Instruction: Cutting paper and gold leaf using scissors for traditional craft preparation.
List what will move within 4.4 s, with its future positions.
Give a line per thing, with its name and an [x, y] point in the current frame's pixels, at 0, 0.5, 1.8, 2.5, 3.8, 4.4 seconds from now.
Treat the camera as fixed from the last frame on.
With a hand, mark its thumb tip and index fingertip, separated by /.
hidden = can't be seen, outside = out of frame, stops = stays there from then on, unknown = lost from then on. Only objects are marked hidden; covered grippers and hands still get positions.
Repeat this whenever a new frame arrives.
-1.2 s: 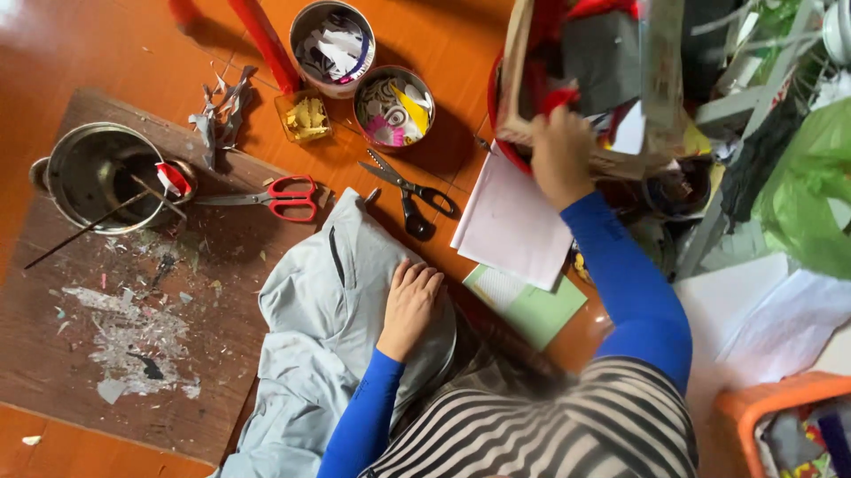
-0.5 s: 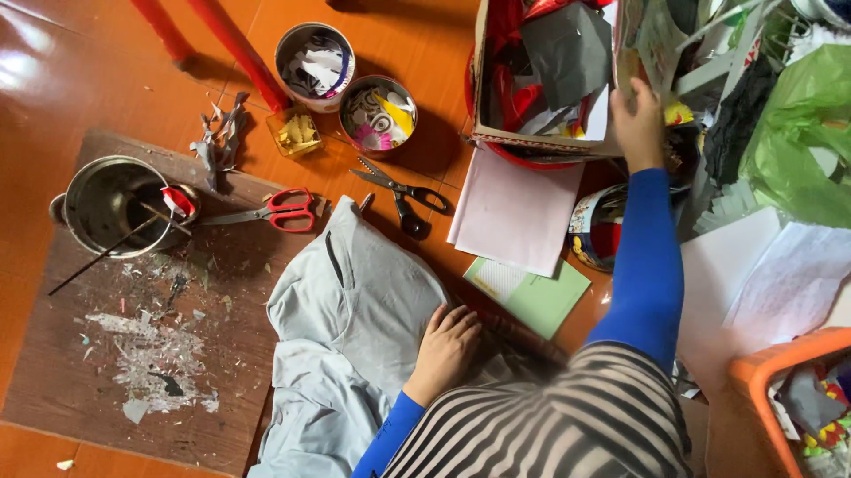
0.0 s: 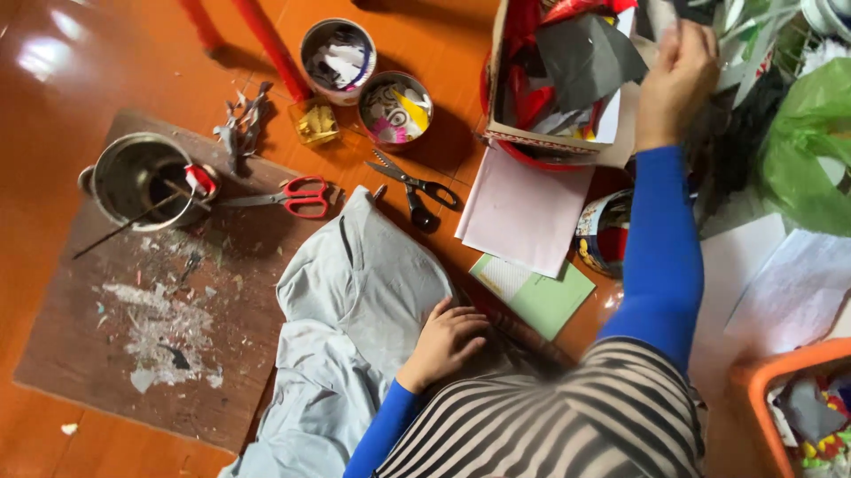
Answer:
plastic packet of colorful printed paper decorations: [665, 33] [201, 320] [291, 271] [273, 262] [255, 274] [266, 262]
left hand: [481, 341]/[487, 325] [264, 365]/[268, 314] [284, 337]/[280, 325] [278, 327]/[280, 321] [270, 331]/[252, 329] [282, 308]/[296, 304]
right hand: [680, 28]/[677, 40] [302, 380]/[261, 392] [300, 202]/[298, 205] [296, 275]/[280, 279] [291, 314]/[270, 316] [297, 307]/[274, 316]

